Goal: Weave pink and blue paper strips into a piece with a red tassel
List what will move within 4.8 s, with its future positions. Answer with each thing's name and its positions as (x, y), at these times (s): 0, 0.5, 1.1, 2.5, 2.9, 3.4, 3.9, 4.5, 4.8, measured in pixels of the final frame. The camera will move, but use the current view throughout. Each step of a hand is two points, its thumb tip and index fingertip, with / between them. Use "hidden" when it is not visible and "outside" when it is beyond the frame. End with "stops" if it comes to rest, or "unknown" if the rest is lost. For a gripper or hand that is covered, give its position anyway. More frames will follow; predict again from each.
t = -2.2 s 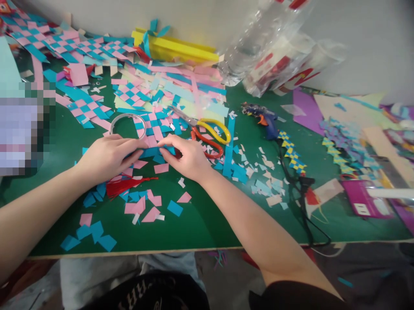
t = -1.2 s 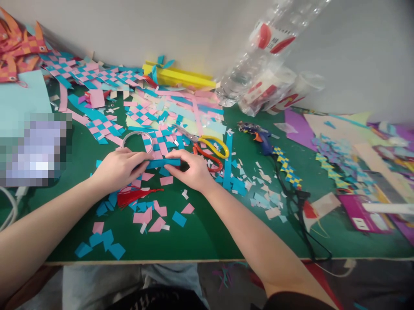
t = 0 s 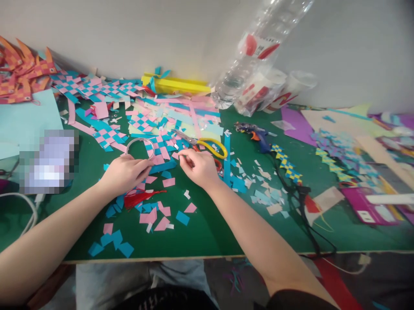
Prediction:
scissors with red and yellow handles: (201, 145) (201, 145) (201, 145) (194, 141) (194, 141) (192, 142) (191, 145) (186, 148) (185, 149)
right hand: (181, 157)/(177, 157) (179, 157)/(175, 158) (189, 155)/(182, 151) (196, 150)/(203, 138) (195, 151)/(202, 138) (189, 153)/(201, 136) (188, 156)/(196, 137) (187, 157)/(193, 145) (187, 157)/(192, 146)

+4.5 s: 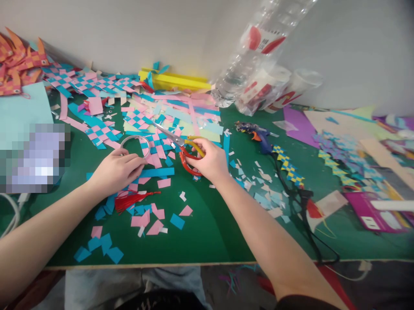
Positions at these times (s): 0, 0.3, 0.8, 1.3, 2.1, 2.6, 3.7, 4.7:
right hand: (184, 156)/(191, 144) (184, 157)/(189, 145) (182, 161)/(185, 150) stops

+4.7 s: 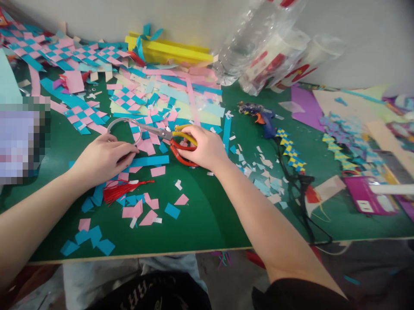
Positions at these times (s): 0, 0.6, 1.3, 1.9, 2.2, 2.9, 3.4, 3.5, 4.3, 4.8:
right hand: (176, 148)/(179, 135) (176, 147)/(178, 135) (177, 148)/(179, 135) (178, 148)/(181, 131) (179, 145)/(183, 126) (177, 148)/(181, 130) stops

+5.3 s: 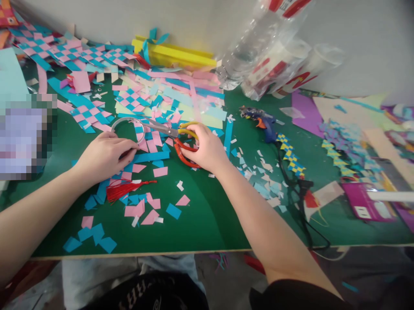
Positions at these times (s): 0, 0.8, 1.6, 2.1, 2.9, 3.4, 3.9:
scissors with red and yellow handles: (177, 136) (177, 137) (177, 137) (180, 135) (187, 130) stops
right hand: (180, 149)/(184, 133) (181, 148)/(184, 133) (181, 147)/(184, 134) (182, 144)/(187, 132) (187, 139)/(192, 127) stops

